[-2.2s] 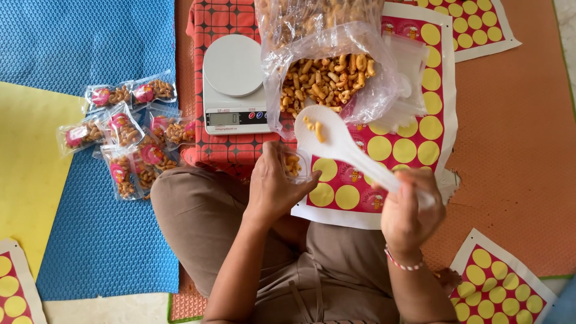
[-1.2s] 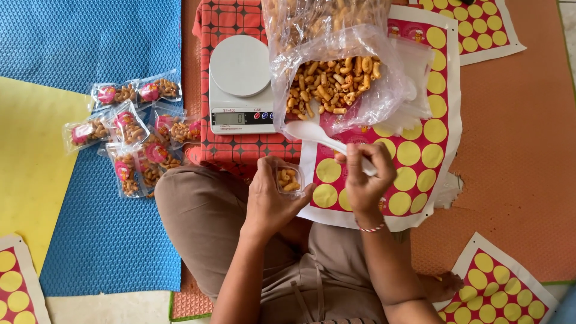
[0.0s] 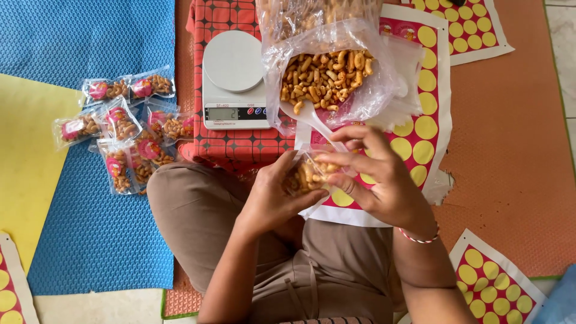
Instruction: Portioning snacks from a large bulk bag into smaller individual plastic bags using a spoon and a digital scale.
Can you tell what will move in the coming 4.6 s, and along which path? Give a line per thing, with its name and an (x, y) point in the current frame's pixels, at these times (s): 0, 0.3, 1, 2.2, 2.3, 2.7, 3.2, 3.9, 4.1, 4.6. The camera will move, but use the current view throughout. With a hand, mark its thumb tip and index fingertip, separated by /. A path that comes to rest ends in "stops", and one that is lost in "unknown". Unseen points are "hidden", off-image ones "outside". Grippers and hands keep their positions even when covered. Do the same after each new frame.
small clear zip pouch with pink sticker: (307, 175) (307, 171) (304, 187) (296, 190) (295, 190) (293, 191) (302, 201) (312, 220) (312, 225) (311, 230)
left hand: (326, 197)/(307, 160) (330, 186)/(303, 148) (324, 203)/(298, 181) (312, 201)/(301, 171) (311, 201)/(299, 173) (310, 201)/(298, 173) (306, 199)/(309, 190) (318, 219)/(314, 208) (318, 221)/(311, 210) (318, 228)/(314, 210)
right hand: (326, 179)/(320, 158) (325, 170)/(314, 146) (330, 194)/(313, 166) (315, 191)/(324, 167) (318, 192)/(319, 164) (318, 190)/(323, 158) (314, 196)/(360, 154) (321, 217)/(354, 192) (323, 223)/(359, 204) (326, 228)/(360, 214)

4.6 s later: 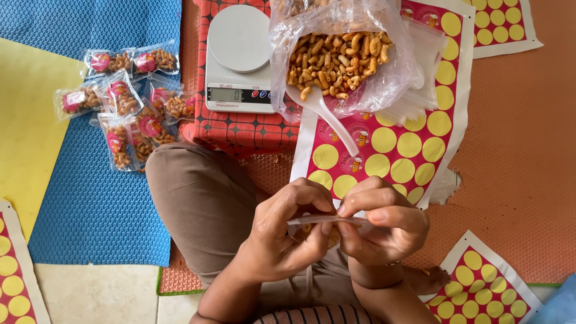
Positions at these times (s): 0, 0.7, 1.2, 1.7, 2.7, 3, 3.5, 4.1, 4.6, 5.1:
small clear zip pouch with pink sticker: (322, 229) (317, 239) (317, 235) (312, 242) (299, 227) (259, 203) (191, 92) (257, 31) (246, 35) (246, 35)
left hand: (329, 227)/(327, 209) (327, 228)/(320, 212) (329, 222)/(329, 218) (313, 224)/(311, 213) (302, 214)/(302, 197) (291, 210)/(263, 197) (190, 97)/(169, 82) (254, 24)/(236, 15) (196, 76)/(199, 76) (271, 174)/(258, 168)
right hand: (338, 228)/(376, 217) (339, 220)/(350, 215) (333, 222)/(345, 219) (331, 215)/(337, 206) (326, 213)/(327, 201) (286, 206)/(288, 199) (203, 97)/(206, 81) (277, 37)/(269, 24) (289, 69)/(280, 38) (285, 87)/(280, 65)

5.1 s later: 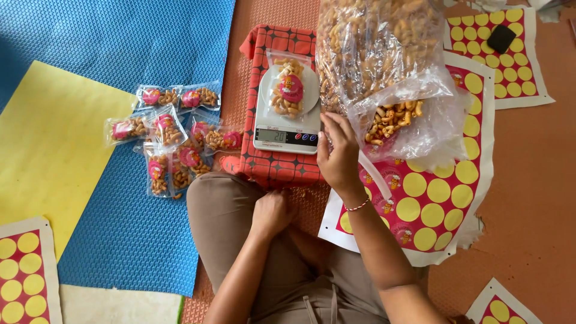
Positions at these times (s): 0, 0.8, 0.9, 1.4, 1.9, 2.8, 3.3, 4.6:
small clear zip pouch with pink sticker: (288, 86) (288, 86) (288, 86) (289, 86) (206, 130) (216, 171) stops
small clear zip pouch with pink sticker: (447, 123) (447, 123) (447, 123) (447, 123) (447, 123) (447, 123) (516, 153) (368, 181)
left hand: (296, 207)/(282, 201) (294, 207)/(283, 199) (295, 207)/(283, 198) (294, 205)/(283, 199) (291, 203)/(281, 205) (334, 211)/(334, 206) (416, 167)/(413, 143) (347, 234)/(263, 161)
right hand: (323, 131)/(319, 113) (292, 125)/(303, 93) (284, 123)/(297, 83) (284, 120)/(300, 74) (220, 150)/(206, 126) (443, 163)/(458, 127) (535, 184)/(541, 169) (409, 201)/(415, 175)

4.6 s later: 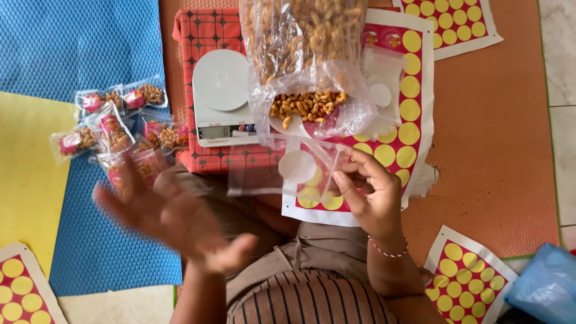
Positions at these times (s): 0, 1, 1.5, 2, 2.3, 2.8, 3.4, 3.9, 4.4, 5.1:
white plastic spoon: (306, 138) (306, 138) (306, 138) (306, 138) (314, 137) (322, 139) (323, 150) (308, 142) (327, 139) (322, 196)
small clear zip pouch with pink sticker: (288, 167) (247, 174) (263, 189) (254, 189) (252, 190) (264, 190) (262, 182) (262, 185) (251, 174) (249, 166)
left hand: (251, 239)/(110, 202) (300, 174)/(310, 133) (317, 195)/(307, 163) (297, 182)/(285, 166) (290, 183)/(271, 170) (305, 191)/(283, 171) (299, 183)/(279, 159) (297, 188)/(277, 162) (294, 173)/(270, 149) (289, 163)/(280, 142)
right hand: (337, 178)/(342, 150) (310, 186)/(311, 194) (289, 204)/(290, 191) (334, 155)/(324, 154) (318, 155)/(326, 141) (338, 148)/(335, 145) (343, 161)/(340, 157) (328, 155)/(326, 150) (359, 155)/(357, 150) (350, 232)/(344, 228)

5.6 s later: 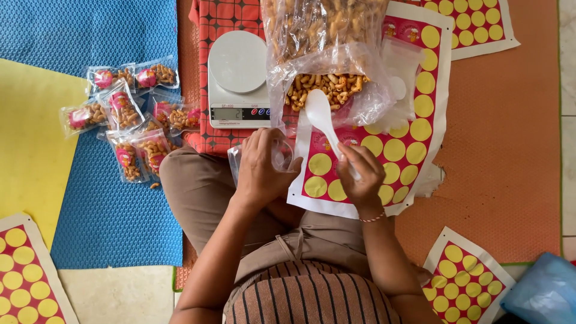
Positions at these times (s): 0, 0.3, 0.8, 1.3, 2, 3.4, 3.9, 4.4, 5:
white plastic spoon: (330, 134) (322, 134) (328, 135) (316, 132) (319, 142) (345, 170) (330, 189) (342, 138) (331, 126)
small clear zip pouch with pink sticker: (264, 160) (265, 159) (264, 161) (278, 167) (271, 167) (272, 159) (279, 163) (265, 161) (261, 161)
left hand: (299, 158)/(283, 140) (300, 160)/(281, 139) (298, 163)/(280, 142) (311, 175)/(298, 149) (305, 176)/(288, 149) (305, 160)/(284, 138) (323, 182)/(288, 120) (291, 154)/(275, 148) (294, 160)/(274, 148)
right hand: (344, 154)/(339, 145) (335, 152)/(331, 140) (350, 153)/(346, 141) (327, 155)/(323, 146) (339, 160)/(333, 148) (371, 196)/(368, 184) (350, 225)/(350, 214) (350, 162)/(347, 154) (347, 145)/(345, 135)

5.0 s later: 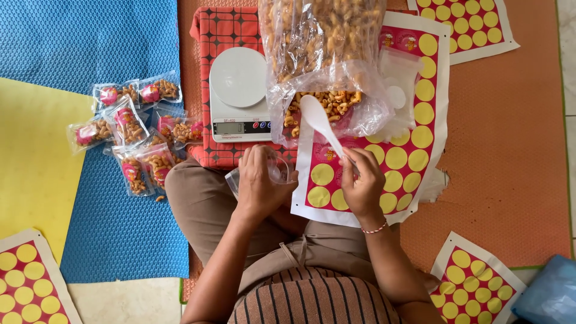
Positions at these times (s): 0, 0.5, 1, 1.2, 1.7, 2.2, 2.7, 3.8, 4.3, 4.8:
white plastic spoon: (330, 137) (332, 146) (332, 147) (325, 141) (335, 148) (353, 173) (355, 162) (334, 147) (361, 173) (371, 171)
small clear zip pouch with pink sticker: (262, 174) (262, 174) (261, 175) (263, 177) (264, 176) (272, 172) (273, 174) (257, 174) (279, 166) (281, 167)
left hand: (295, 172)/(274, 160) (296, 173)/(275, 159) (293, 174)/(273, 160) (301, 176)/(279, 161) (299, 176)/(277, 161) (311, 169)/(288, 152) (312, 167)/(291, 161) (292, 174)/(262, 160) (320, 168)/(293, 147) (318, 162)/(295, 156)
right hand: (348, 155)/(344, 146) (345, 165)/(343, 155) (344, 165)/(342, 157) (338, 157)/(337, 150) (357, 164)/(353, 157) (382, 185)/(381, 181) (380, 174)/(379, 173) (343, 163)/(348, 153) (383, 197)/(388, 183) (391, 192)/(395, 179)

